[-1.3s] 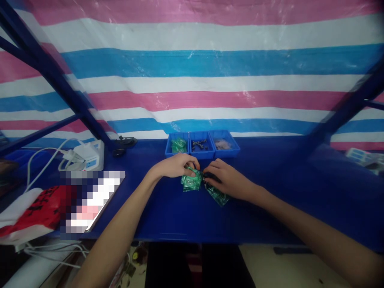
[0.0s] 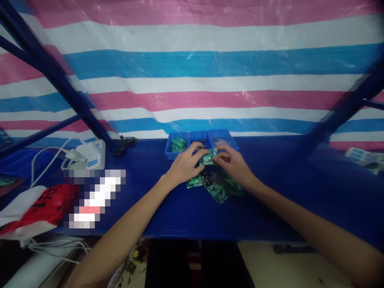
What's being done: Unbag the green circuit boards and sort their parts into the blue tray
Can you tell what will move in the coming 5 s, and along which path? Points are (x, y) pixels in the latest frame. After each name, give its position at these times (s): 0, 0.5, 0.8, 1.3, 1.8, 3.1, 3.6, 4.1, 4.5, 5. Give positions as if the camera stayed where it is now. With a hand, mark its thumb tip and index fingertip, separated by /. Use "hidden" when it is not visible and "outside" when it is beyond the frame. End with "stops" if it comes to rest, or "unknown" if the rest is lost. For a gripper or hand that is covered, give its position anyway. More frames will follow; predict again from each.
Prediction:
bagged green circuit board: (208, 158) (205, 164) (203, 165) (207, 163) (208, 158) (209, 154) (209, 157) (209, 156) (189, 140) (180, 144)
left hand: (203, 164)/(210, 152) (194, 164)/(202, 158) (192, 162)/(199, 162) (199, 165)/(201, 162) (209, 167)/(204, 156) (205, 159)/(208, 148) (205, 162)/(210, 153) (208, 164)/(211, 151) (189, 143)/(188, 134) (177, 144)/(178, 138)
right hand: (213, 157)/(214, 152) (212, 160)/(209, 157) (211, 162)/(210, 161) (215, 159)/(215, 160) (216, 155)/(217, 156) (216, 154)/(217, 157) (214, 154)/(215, 161) (217, 154)/(213, 149) (214, 159)/(210, 155) (211, 172)/(210, 174)

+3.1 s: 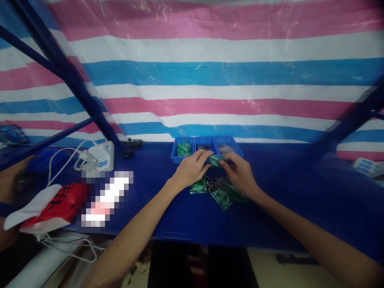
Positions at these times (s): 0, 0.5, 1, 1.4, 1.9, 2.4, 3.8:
bagged green circuit board: (215, 161) (215, 164) (215, 163) (196, 147) (186, 149) stops
small black component: hidden hidden hidden hidden hidden (213, 178) (215, 165)
left hand: (211, 166)/(214, 155) (210, 168)/(216, 160) (214, 170)/(216, 158) (196, 149)/(195, 141) (184, 149)/(184, 143) (191, 149)/(193, 146) (213, 166)/(217, 161)
right hand: (222, 162)/(223, 165) (220, 162)/(221, 169) (223, 161)/(219, 157) (219, 166)/(216, 162) (216, 179)/(215, 180) (215, 177)/(215, 180) (216, 167)/(216, 169)

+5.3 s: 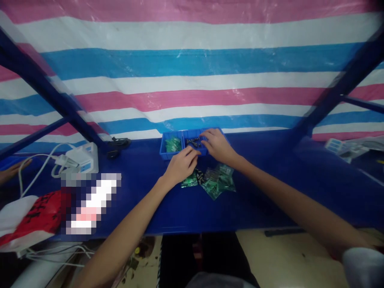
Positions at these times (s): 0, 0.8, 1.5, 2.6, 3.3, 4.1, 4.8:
bagged green circuit board: (225, 171) (226, 169) (207, 163) (203, 158) (206, 154) (203, 154) (194, 148)
left hand: (196, 157)/(202, 154) (200, 161)/(204, 159) (202, 162)/(205, 158) (200, 161)/(203, 154) (205, 163)/(204, 150) (202, 161)/(204, 146) (190, 150)/(192, 140)
right hand: (204, 141)/(200, 140) (228, 173)/(223, 166) (207, 156)/(206, 155) (208, 155)/(206, 151) (207, 156)/(208, 159) (207, 157)/(207, 154) (207, 157)/(204, 147)

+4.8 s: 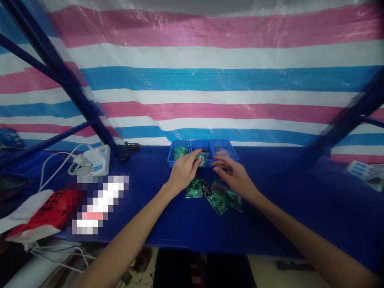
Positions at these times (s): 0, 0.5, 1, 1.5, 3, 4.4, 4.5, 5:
bagged green circuit board: (202, 158) (181, 153) (183, 152) (180, 154) (180, 154) (180, 154) (180, 154) hidden
bagged green circuit board: (235, 202) (235, 202) (235, 202) (234, 199) (211, 170) (209, 163) (206, 162) (180, 150)
left hand: (198, 160)/(201, 150) (175, 152)/(177, 150) (182, 154)/(179, 157) (211, 181)/(209, 176) (208, 169)/(208, 166) (205, 164)/(209, 154) (202, 162)/(206, 151) (176, 150)/(176, 144)
right hand: (215, 168)/(213, 158) (214, 171)/(211, 169) (219, 176)/(217, 175) (224, 199)/(220, 184) (215, 166)/(212, 162) (215, 164)/(214, 166) (212, 160)/(213, 159) (184, 141)/(183, 140)

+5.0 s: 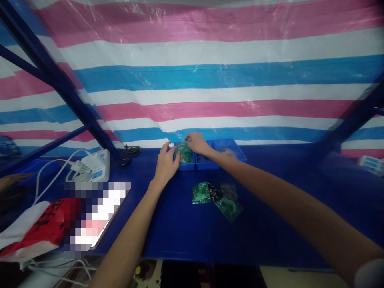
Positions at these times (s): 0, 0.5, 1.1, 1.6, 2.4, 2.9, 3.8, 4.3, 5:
bagged green circuit board: (201, 193) (201, 193) (201, 193) (201, 193) (192, 192) (197, 201) stops
small black component: hidden hidden hidden hidden hidden (197, 182) (213, 175) (217, 177) (219, 175)
left hand: (179, 152)/(180, 146) (183, 155)/(183, 150) (187, 155)/(190, 153) (207, 174)/(210, 175) (199, 193)/(198, 186) (197, 192)/(201, 184) (210, 176)/(214, 174) (217, 181)/(214, 178) (216, 177)/(219, 171)
right hand: (188, 142)/(186, 142) (186, 149)/(184, 151) (203, 162)/(198, 164) (216, 195)/(212, 194) (217, 192)/(214, 194) (218, 189)/(216, 194) (223, 183)/(219, 185) (220, 177)/(219, 174) (220, 176)/(221, 177)

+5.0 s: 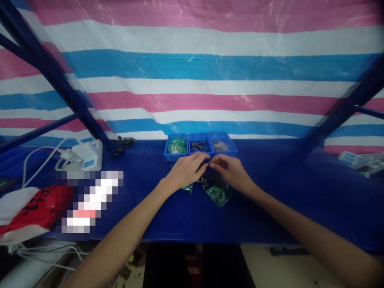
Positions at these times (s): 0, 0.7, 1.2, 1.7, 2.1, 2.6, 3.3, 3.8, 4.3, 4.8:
small black component: (209, 163) (209, 162) (210, 162) (208, 160) (202, 147) hidden hidden hidden hidden hidden
small black component: hidden hidden hidden hidden hidden (198, 169) (204, 167) (206, 160) stops
left hand: (207, 165)/(210, 160) (209, 165)/(206, 165) (209, 165)/(211, 159) (209, 160)/(208, 164) (199, 156)/(202, 151) (202, 173)/(201, 172) (202, 169)/(201, 170) (205, 163)/(209, 160) (206, 163)/(205, 161) (204, 161)/(207, 159)
right hand: (210, 164)/(211, 165) (213, 164)/(209, 162) (211, 163)/(211, 165) (209, 164)/(209, 162) (207, 152)/(204, 149) (211, 168)/(208, 169) (208, 171)/(206, 171) (209, 163)/(209, 166) (211, 161)/(207, 159) (209, 163)/(209, 166)

